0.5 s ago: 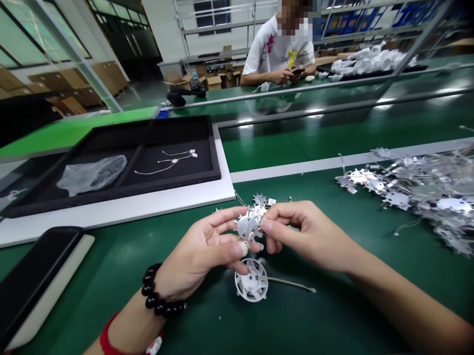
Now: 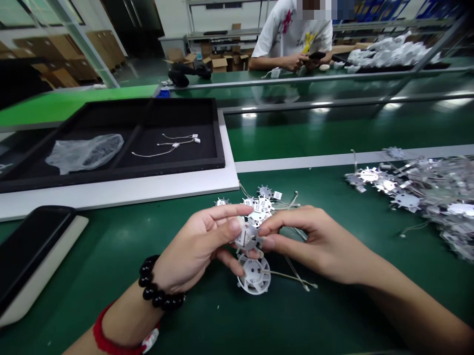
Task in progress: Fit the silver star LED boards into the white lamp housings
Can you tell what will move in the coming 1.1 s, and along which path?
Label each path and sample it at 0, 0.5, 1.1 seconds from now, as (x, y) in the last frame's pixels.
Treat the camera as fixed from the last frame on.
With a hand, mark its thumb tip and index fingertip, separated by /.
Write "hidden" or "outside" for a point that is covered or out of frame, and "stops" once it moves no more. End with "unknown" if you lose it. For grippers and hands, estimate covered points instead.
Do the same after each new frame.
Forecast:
left hand: (252, 220)/(255, 214) (252, 220)/(253, 220) (261, 230)/(252, 222)

